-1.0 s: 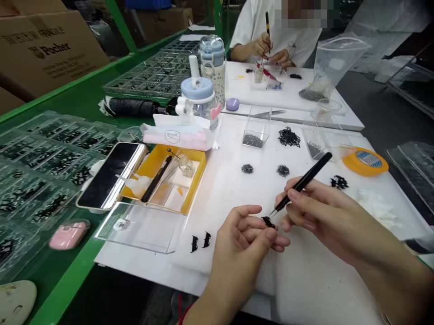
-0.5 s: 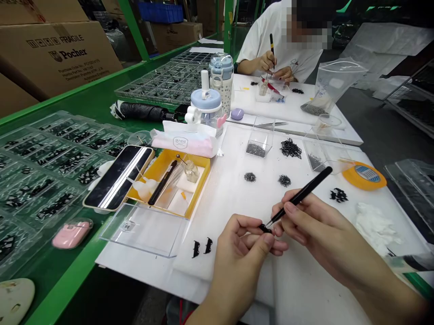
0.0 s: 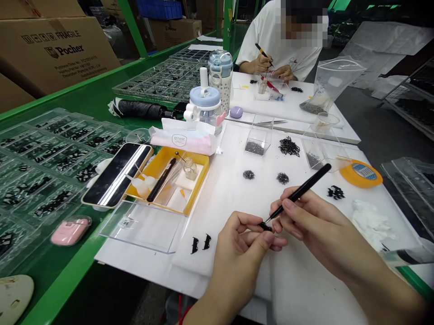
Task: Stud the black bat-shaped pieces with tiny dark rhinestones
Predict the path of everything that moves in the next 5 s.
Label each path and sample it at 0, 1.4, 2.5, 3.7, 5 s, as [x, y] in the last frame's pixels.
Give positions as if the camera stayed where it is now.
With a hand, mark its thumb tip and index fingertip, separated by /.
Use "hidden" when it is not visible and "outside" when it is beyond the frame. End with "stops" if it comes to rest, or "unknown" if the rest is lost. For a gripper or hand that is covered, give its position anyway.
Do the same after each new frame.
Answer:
black tweezers: [298, 193] [306, 192] [301, 195] [294, 138] [284, 155]
black bat-shaped piece: [265, 227] [257, 229] [266, 229] [263, 244] hidden
left hand: [277, 229]/[262, 225] [273, 229]/[251, 225] [278, 231]/[261, 230] [271, 249]/[262, 244] unknown
right hand: [283, 198]/[280, 201] [287, 191]/[281, 192] [281, 203]/[276, 202] [265, 153]/[274, 152] [259, 168]/[266, 164]

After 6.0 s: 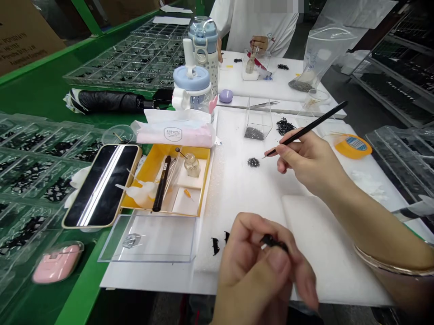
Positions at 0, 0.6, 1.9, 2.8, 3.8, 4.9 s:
black tweezers: [305, 130] [325, 159] [426, 264] [420, 266] [365, 196] [376, 202]
black bat-shaped piece: [274, 242] [297, 240] [299, 229] [304, 232] [309, 231] [308, 231]
left hand: [297, 245]/[280, 244] [303, 242]/[299, 240] [305, 235]/[303, 230] [314, 240]/[309, 233] [317, 242]/[319, 226] [317, 239]/[312, 228]
right hand: [273, 147]/[280, 144] [299, 172]/[300, 175] [351, 246]/[360, 242] [345, 247]/[356, 247] [334, 215]/[335, 210] [334, 216]/[337, 213]

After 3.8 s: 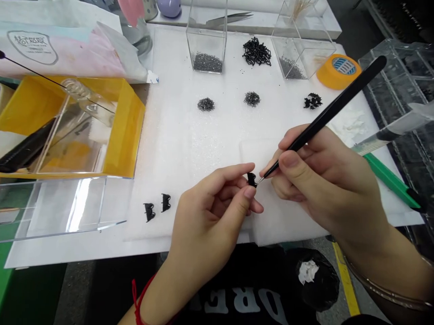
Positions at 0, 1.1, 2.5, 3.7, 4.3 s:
black tweezers: [323, 118] [337, 124] [341, 124] [335, 126] [336, 122]
left hand: [259, 191]/[263, 172] [259, 188]/[255, 176] [263, 190]/[257, 179] [264, 191]/[260, 181] [263, 192]/[258, 185]
right hand: [281, 155]/[285, 149] [283, 157]/[287, 152] [287, 158]/[294, 155] [289, 157]/[291, 154] [287, 160]/[286, 155]

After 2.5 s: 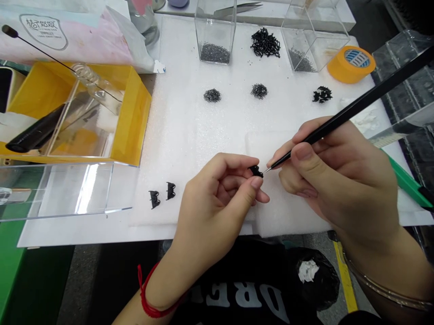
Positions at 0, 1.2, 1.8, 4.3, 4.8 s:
black tweezers: [353, 109] [347, 111] [347, 107] [322, 57] [319, 59]
left hand: [267, 180]/[262, 168] [268, 181]/[264, 171] [267, 182]/[262, 174] [128, 227]/[163, 188] unknown
right hand: [293, 147]/[301, 143] [296, 145]/[298, 142] [294, 147]/[292, 144] [278, 73]/[279, 75] [277, 83]/[281, 82]

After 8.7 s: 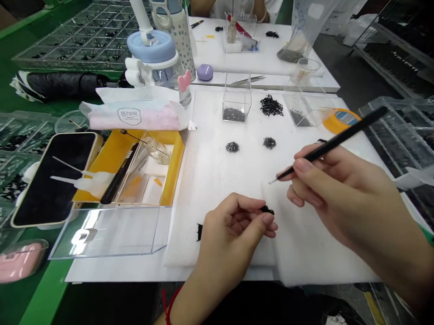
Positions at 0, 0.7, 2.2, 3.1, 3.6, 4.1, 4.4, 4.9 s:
black tweezers: [330, 145] [335, 178] [337, 178] [331, 178] [327, 181] [323, 179] [330, 180] [347, 205]
left hand: [274, 216]/[265, 211] [274, 213]/[264, 209] [274, 213]/[263, 201] [275, 215]/[265, 205] [276, 212]/[261, 201] [276, 214]/[260, 202] stops
right hand: [298, 160]/[297, 161] [295, 194]/[294, 187] [298, 195]/[298, 190] [295, 193]/[295, 189] [293, 196]/[295, 190] [291, 192]/[292, 191] [299, 195]/[299, 189] [293, 219]/[300, 205]

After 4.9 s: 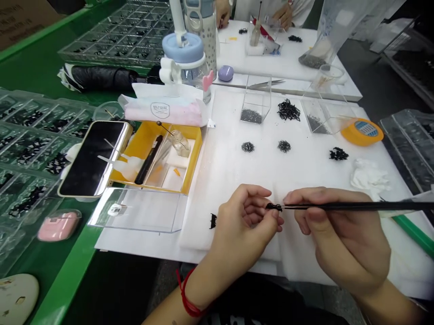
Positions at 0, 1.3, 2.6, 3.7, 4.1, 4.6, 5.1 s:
black tweezers: [359, 206] [298, 121] [286, 123] [287, 122] stops
black bat-shaped piece: [274, 207] [289, 234] [287, 219] [286, 218] [286, 219] [286, 217] [261, 193]
left hand: [281, 212]/[270, 198] [290, 241]/[298, 237] [287, 227]/[293, 207] [289, 230]/[297, 212] [288, 229]/[297, 213] [289, 228]/[296, 213] [269, 197]/[268, 186]
right hand: [304, 216]/[313, 202] [268, 134]/[274, 132] [263, 145]/[265, 143] [266, 143]/[266, 141] [266, 143]/[266, 142] [266, 144]/[267, 142] [275, 145]/[275, 144]

